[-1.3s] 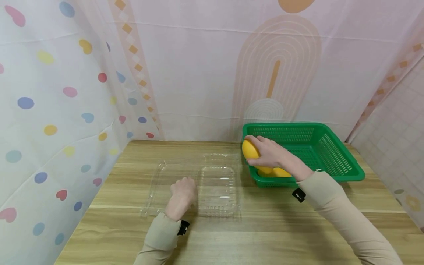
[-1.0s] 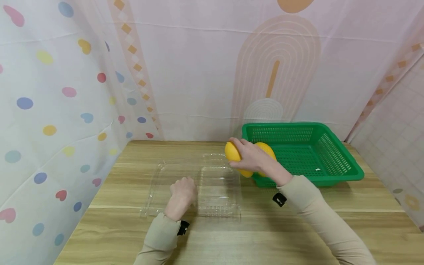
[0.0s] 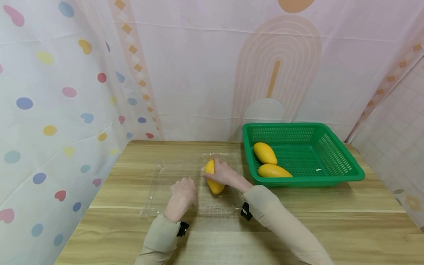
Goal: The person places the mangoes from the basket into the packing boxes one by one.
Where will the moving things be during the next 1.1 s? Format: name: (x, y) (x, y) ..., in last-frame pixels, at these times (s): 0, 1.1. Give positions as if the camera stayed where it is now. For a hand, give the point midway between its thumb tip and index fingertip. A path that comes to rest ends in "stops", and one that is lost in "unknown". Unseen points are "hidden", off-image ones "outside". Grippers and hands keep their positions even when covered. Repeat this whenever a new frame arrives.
right hand: (199, 164) (209, 158)

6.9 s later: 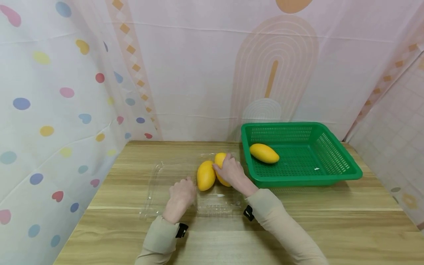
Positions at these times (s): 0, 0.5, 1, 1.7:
right hand: (212, 161) (212, 160) (210, 161) (227, 133)

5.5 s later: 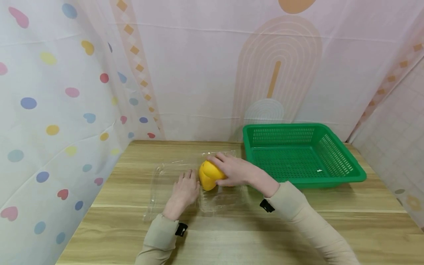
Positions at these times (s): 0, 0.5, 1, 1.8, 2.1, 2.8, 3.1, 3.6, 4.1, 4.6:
yellow mango: (217, 172) (215, 191) (216, 195) stops
clear plastic clamshell box: (197, 187) (197, 187) (197, 187) (197, 187) (197, 186) (196, 185) (196, 182) (207, 180) (217, 179) (217, 181)
left hand: (188, 174) (188, 174) (188, 175) (178, 171) (149, 181) (142, 190) (140, 175) (167, 153) (192, 164) (192, 170)
right hand: (201, 170) (198, 191) (199, 196) (219, 169) (227, 169) (228, 170) (228, 170) (228, 168) stops

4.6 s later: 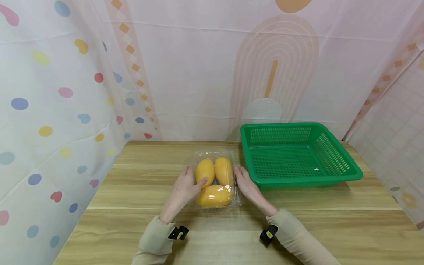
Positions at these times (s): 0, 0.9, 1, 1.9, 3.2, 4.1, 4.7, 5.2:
right hand: (225, 166) (221, 161) (221, 162) (217, 158) (218, 158) (220, 182) (221, 204) unknown

